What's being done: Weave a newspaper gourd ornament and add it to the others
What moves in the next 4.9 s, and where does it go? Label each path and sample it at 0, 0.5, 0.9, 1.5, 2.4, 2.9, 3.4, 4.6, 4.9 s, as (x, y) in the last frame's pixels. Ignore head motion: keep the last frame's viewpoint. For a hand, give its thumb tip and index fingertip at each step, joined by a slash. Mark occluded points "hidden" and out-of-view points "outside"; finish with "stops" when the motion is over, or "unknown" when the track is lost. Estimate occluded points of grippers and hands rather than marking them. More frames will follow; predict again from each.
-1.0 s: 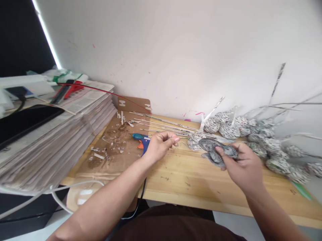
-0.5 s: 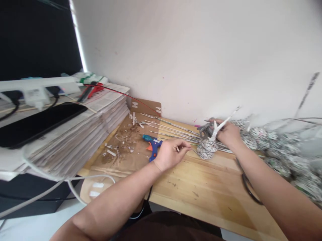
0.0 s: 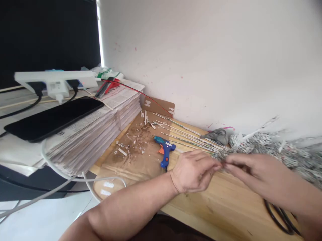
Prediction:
short rolled paper tube: hidden hidden (162, 110) (201, 147) (202, 151) (204, 152) (204, 153) stops
left hand: (218, 168)/(220, 170) (203, 152)/(207, 150) (201, 143)/(201, 149) (207, 145)/(201, 143) (210, 154)/(207, 144) (211, 154)/(206, 149) (206, 148)/(200, 149) (204, 145)/(202, 147) (207, 149)/(201, 151)
right hand: (225, 164)/(230, 170) (161, 119)/(163, 116) (169, 116)/(168, 117) (205, 159)/(206, 156) (210, 162)/(205, 168) (212, 162)/(207, 166) (210, 161)/(207, 166) stops

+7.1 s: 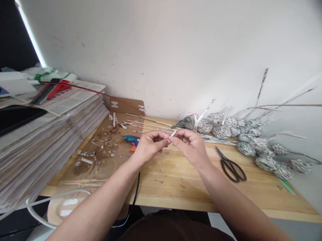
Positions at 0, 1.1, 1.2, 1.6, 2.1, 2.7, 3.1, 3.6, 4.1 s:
short rolled paper tube: (172, 136) (171, 135) (173, 134) (168, 133) (105, 160) (97, 178) (107, 179) (115, 183) (113, 183)
blue hot glue gun: (133, 141) (133, 141) (133, 141) (133, 141) (133, 141) (140, 144) (152, 179) (161, 181) (160, 182)
left hand: (175, 141)/(171, 141) (175, 144)/(169, 137) (174, 141)/(170, 133) (169, 136)/(167, 133) (105, 156)/(107, 150) (100, 173)/(99, 166) (109, 179)/(109, 169) (118, 183)/(118, 173) (118, 184)/(118, 173)
right hand: (169, 139)/(172, 138) (173, 137)/(173, 141) (173, 136)/(172, 140) (174, 136)/(173, 140) (143, 146)/(147, 151) (134, 155)/(140, 153) (151, 194)/(145, 186) (157, 197)/(154, 193) (157, 195)/(159, 199)

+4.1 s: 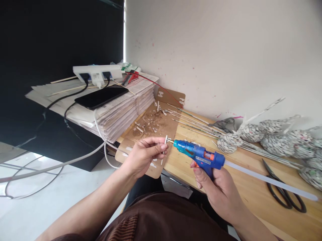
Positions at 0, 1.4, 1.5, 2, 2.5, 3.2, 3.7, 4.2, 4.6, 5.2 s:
short rolled paper tube: (165, 145) (143, 146) (143, 147) (152, 143) (162, 144) (165, 146) (166, 150) (168, 149) (166, 147) (162, 146)
blue hot glue gun: (201, 156) (172, 126) (171, 125) (166, 126) stops
left hand: (169, 146)/(166, 141) (147, 145)/(144, 142) (146, 145)/(144, 142) (155, 143)/(152, 140) (165, 145)/(161, 144) (168, 146)/(163, 145) (169, 149)/(166, 149) (171, 152)/(169, 149) (172, 151)/(167, 151) (168, 150)/(161, 149)
right hand: (195, 166)/(194, 172) (170, 122)/(167, 134) (169, 121)/(166, 133) (165, 124)/(171, 133) (161, 154)/(165, 157) (165, 155)/(166, 163) (170, 145)/(170, 145) (171, 148)/(171, 149) (169, 149)/(167, 151) (168, 151)/(172, 154)

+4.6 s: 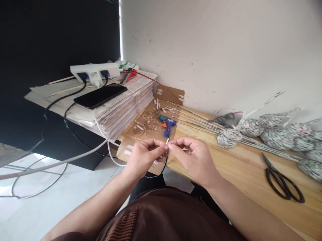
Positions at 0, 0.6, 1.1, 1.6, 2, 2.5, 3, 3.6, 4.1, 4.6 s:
short rolled paper tube: (167, 144) (163, 143) (149, 139) (146, 141) (145, 139) (189, 124) (241, 114) (229, 112) hidden hidden
blue hot glue gun: (169, 124) (169, 124) (169, 124) (169, 122) (182, 123) (317, 145) (296, 147) (289, 139) (300, 157) (288, 154)
woven newspaper gourd with forked stem: (229, 138) (229, 138) (229, 138) (229, 138) (229, 138) (229, 138) (229, 138) (215, 132) (203, 122) (206, 125)
left hand: (172, 148)/(167, 148) (168, 147)/(161, 146) (155, 141)/(150, 142) (149, 145)/(147, 143) (150, 143)/(146, 142) (197, 128)/(189, 131) (251, 118)/(237, 121) (239, 120)/(227, 122) (217, 124)/(213, 125) (217, 128)/(216, 128)
right hand: (169, 145)/(168, 147) (168, 147)/(173, 150) (168, 145)/(175, 147) (161, 132)/(170, 134) (179, 138)/(180, 137) (261, 143)/(257, 151) (258, 141)/(255, 142) (251, 139)/(243, 140) (249, 157)/(247, 160) (250, 158)/(239, 151)

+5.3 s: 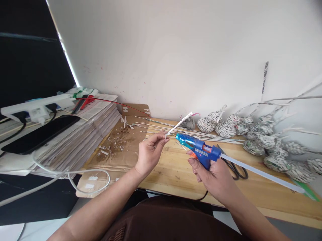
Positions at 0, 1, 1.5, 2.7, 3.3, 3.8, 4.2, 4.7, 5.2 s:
short rolled paper tube: hidden hidden hidden hidden (118, 144) (150, 149) (192, 146) (190, 146) (184, 146)
blue hot glue gun: (200, 149) (192, 145) (188, 142) hidden (137, 140) stops
woven newspaper gourd with forked stem: (166, 136) (136, 136) (121, 140) (106, 147) (125, 158) (144, 169) (153, 166) (169, 146) (169, 148)
left hand: (167, 139)/(167, 139) (158, 143)/(163, 140) (139, 141)/(143, 139) (102, 153)/(102, 151) (125, 150)/(125, 149) (154, 155)/(153, 153) (164, 150)/(155, 148) (166, 150)/(168, 148) (167, 152)/(168, 150)

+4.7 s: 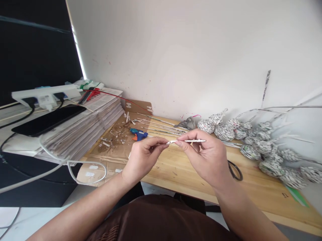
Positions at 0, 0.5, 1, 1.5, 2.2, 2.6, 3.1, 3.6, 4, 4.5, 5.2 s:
short rolled paper tube: (190, 141) (185, 141) (181, 141) (178, 141) (173, 141) (173, 141) (172, 140) (170, 138) (166, 134) (165, 134) (161, 134)
woven newspaper gourd with forked stem: (169, 143) (169, 145) (168, 146) (168, 146) (164, 146) (164, 147) (147, 154) (147, 154) (149, 154) (145, 161) (147, 169)
left hand: (167, 145)/(169, 144) (167, 146)/(169, 145) (167, 148)/(169, 146) (167, 149)/(169, 148) (165, 149)/(163, 147) (164, 149)/(163, 149) (160, 149)/(161, 142) (156, 146)/(159, 146) (155, 146)/(158, 146) (153, 151)/(160, 145) (157, 149)/(156, 146)
right hand: (178, 140)/(180, 142) (176, 140)/(178, 142) (171, 141)/(176, 145) (172, 140)/(176, 144) (173, 150)/(172, 146) (168, 149)/(167, 150) (166, 148)/(166, 150) (163, 147)/(164, 149) (159, 146)/(159, 148) (159, 145)/(159, 147) (160, 144)/(160, 146)

